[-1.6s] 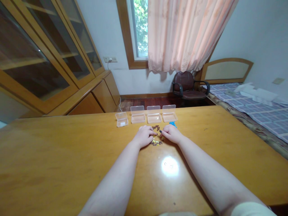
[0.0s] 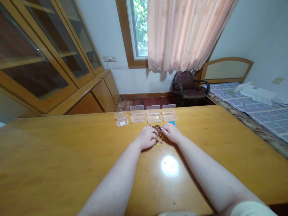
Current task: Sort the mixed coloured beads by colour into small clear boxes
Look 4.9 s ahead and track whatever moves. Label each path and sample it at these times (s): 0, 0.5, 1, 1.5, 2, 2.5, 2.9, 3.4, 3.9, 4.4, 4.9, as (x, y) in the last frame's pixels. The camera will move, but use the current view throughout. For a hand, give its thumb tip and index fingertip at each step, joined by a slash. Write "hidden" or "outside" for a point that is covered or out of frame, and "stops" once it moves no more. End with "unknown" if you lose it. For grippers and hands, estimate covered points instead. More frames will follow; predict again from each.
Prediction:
yellow beads: (158, 141) (158, 141) (157, 141) (155, 140) (156, 141) (155, 141) (158, 142) (159, 138) (156, 141) (153, 138) (152, 138)
left hand: (155, 140)/(160, 142) (155, 140)/(160, 142) (154, 137)/(159, 137) (152, 134)/(158, 132) (153, 134)/(158, 135) (153, 134)/(158, 135) (156, 140)/(161, 142) (156, 142)/(161, 143) (153, 135)/(158, 132) (147, 131)/(152, 129) (146, 131)/(152, 129)
right hand: (160, 129)/(163, 135) (161, 128)/(163, 135) (161, 130)/(165, 137) (164, 137)/(166, 142) (163, 135)/(167, 140) (162, 135)/(167, 140) (161, 132)/(166, 137) (162, 129)/(167, 135) (162, 132)/(167, 137) (161, 132)/(164, 137) (158, 138)/(152, 136)

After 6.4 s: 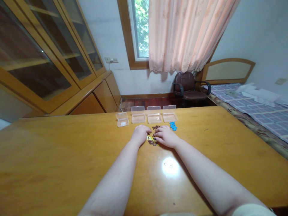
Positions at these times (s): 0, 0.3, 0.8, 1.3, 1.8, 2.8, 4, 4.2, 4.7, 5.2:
right hand: (155, 138)/(153, 137) (156, 137)/(154, 137) (158, 135)/(160, 138) (157, 136)/(155, 135) (153, 142)/(150, 135) (151, 144)/(148, 133) (155, 138)/(154, 140) (154, 140)/(151, 138) (152, 142)/(150, 139) (152, 144)/(150, 139)

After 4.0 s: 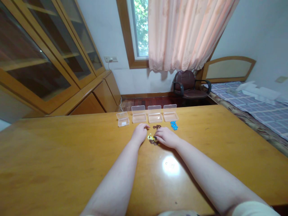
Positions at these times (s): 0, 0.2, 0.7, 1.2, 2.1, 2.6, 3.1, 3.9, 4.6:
left hand: (144, 129)/(149, 128) (144, 129)/(149, 128) (149, 131)/(153, 130) (146, 129)/(151, 127) (144, 144)/(149, 139) (143, 145)/(149, 137) (142, 145)/(148, 139) (143, 147)/(148, 144) (146, 146)/(151, 140)
right hand: (156, 138)/(155, 139) (154, 139)/(152, 137) (153, 142)/(150, 138) (153, 143)/(150, 139) (156, 140)/(156, 140) stops

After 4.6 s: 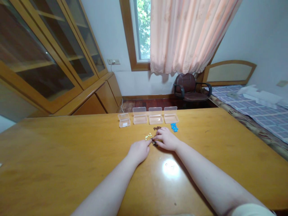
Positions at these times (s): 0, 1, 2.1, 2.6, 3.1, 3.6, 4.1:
yellow beads: (149, 136) (153, 140) (158, 142) (158, 142) (156, 144) (159, 141) (158, 142)
left hand: (147, 147)/(152, 141) (149, 140)/(153, 140) (152, 144)/(156, 145) (151, 144)/(154, 145) (150, 139)/(155, 139) (152, 141)/(157, 141) (152, 144)/(155, 147)
right hand: (155, 142)/(153, 140) (157, 141)/(158, 142) (158, 134)/(157, 134) (158, 138)/(160, 141) (156, 142)/(159, 144) (161, 133)/(160, 138) (159, 138)/(164, 143)

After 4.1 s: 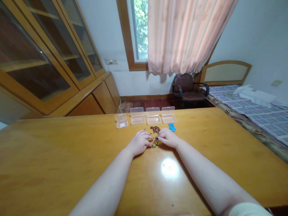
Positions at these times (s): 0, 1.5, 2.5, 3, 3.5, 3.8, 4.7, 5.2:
left hand: (150, 144)/(152, 147) (149, 144)/(153, 147) (148, 140)/(154, 141) (149, 142)/(152, 145) (150, 142)/(157, 141) (149, 142)/(155, 142) (152, 145)/(155, 148) (149, 141)/(155, 140)

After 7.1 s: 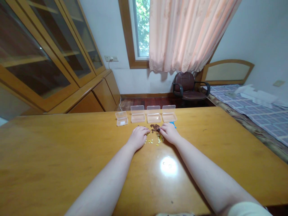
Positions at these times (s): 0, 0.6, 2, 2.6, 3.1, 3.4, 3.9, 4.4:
yellow beads: (158, 140) (158, 140) (158, 139) (158, 139) (153, 141) (148, 138) (148, 137) (149, 135)
left hand: (145, 135)/(151, 133) (150, 138)/(155, 135) (150, 135)/(153, 133) (148, 133)/(151, 132) (148, 133)/(152, 127) (144, 127)/(148, 123) (157, 139)/(152, 128) (147, 137)/(149, 129)
right hand: (159, 129)/(160, 133) (159, 129)/(161, 135) (164, 125)/(162, 128) (164, 125)/(163, 130) (157, 130)/(157, 137) (152, 128)/(150, 132) (165, 130)/(164, 131) (163, 132)/(161, 132)

